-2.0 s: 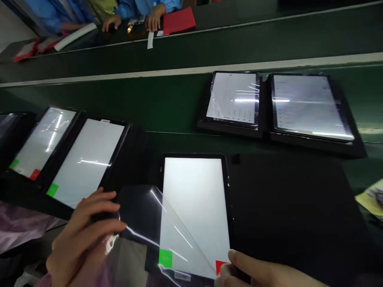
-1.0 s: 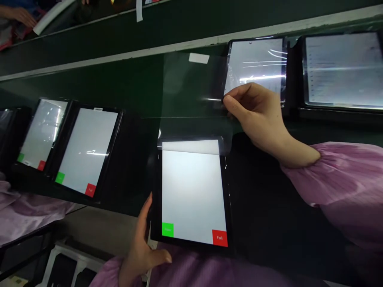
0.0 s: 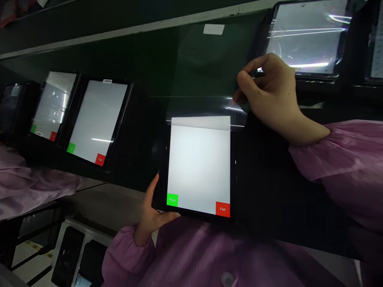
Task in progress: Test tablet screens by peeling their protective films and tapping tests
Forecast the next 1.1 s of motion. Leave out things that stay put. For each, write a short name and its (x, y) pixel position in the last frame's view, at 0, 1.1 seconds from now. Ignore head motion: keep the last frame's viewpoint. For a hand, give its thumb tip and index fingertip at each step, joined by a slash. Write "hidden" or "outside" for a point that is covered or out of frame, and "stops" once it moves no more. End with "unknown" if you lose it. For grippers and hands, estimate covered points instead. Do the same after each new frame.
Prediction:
right hand: (227, 79)/(244, 75) (246, 82)/(260, 79)

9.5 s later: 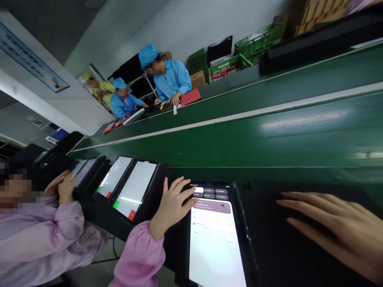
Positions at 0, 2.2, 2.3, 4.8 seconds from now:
black tablet: (214, 238) (210, 160) (209, 139) (259, 132)
black foam tray: (263, 235) (262, 163) (242, 141) (334, 138)
clear protective film: (214, 238) (210, 160) (209, 139) (259, 132)
left hand: (194, 197)/(196, 189) (178, 156)/(187, 157) (183, 140)/(190, 142) unknown

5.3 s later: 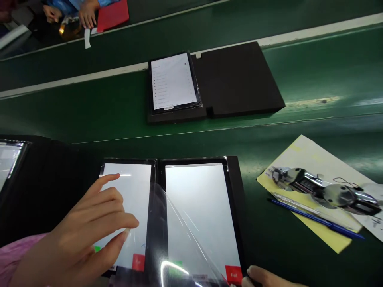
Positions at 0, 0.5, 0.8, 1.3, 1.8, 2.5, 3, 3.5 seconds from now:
clear protective film: (174, 239) (175, 243) (179, 230) (194, 221) (194, 142) (202, 132) (206, 136) (209, 134)
left hand: (118, 222)/(132, 230) (120, 221)/(135, 224) (133, 212)/(144, 212) (160, 176)/(174, 152) (167, 279)/(149, 285) (171, 271)/(151, 278) (134, 161)/(137, 149) (114, 157)/(118, 160)

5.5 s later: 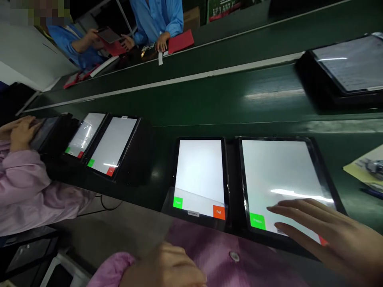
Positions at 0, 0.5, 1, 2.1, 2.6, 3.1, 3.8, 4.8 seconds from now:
clear protective film: (194, 206) (174, 216) (183, 181) (206, 110) (205, 116) (194, 175) stops
left hand: outside (134, 232)/(145, 217) (160, 155)/(165, 158) (176, 135)/(180, 132) (176, 135)/(179, 133) (168, 171)/(173, 156) (180, 181)/(171, 160) (172, 129)/(179, 135)
right hand: (284, 234)/(264, 213) (220, 253)/(217, 253) (221, 245)/(218, 239) (231, 102)/(229, 101) (230, 111)/(229, 110) (238, 244)/(212, 220) (287, 224)/(271, 206) unknown

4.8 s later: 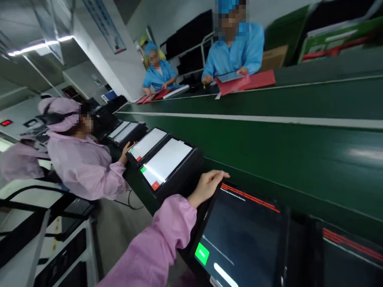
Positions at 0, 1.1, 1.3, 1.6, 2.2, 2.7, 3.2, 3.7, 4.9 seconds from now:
left hand: (224, 171)/(229, 178) (218, 173)/(226, 180) (218, 174)/(226, 181) (223, 180)/(224, 176) (200, 250)/(197, 211) (216, 203)/(218, 193) (218, 198)/(222, 193) (224, 197)/(230, 193) (231, 196)/(227, 175)

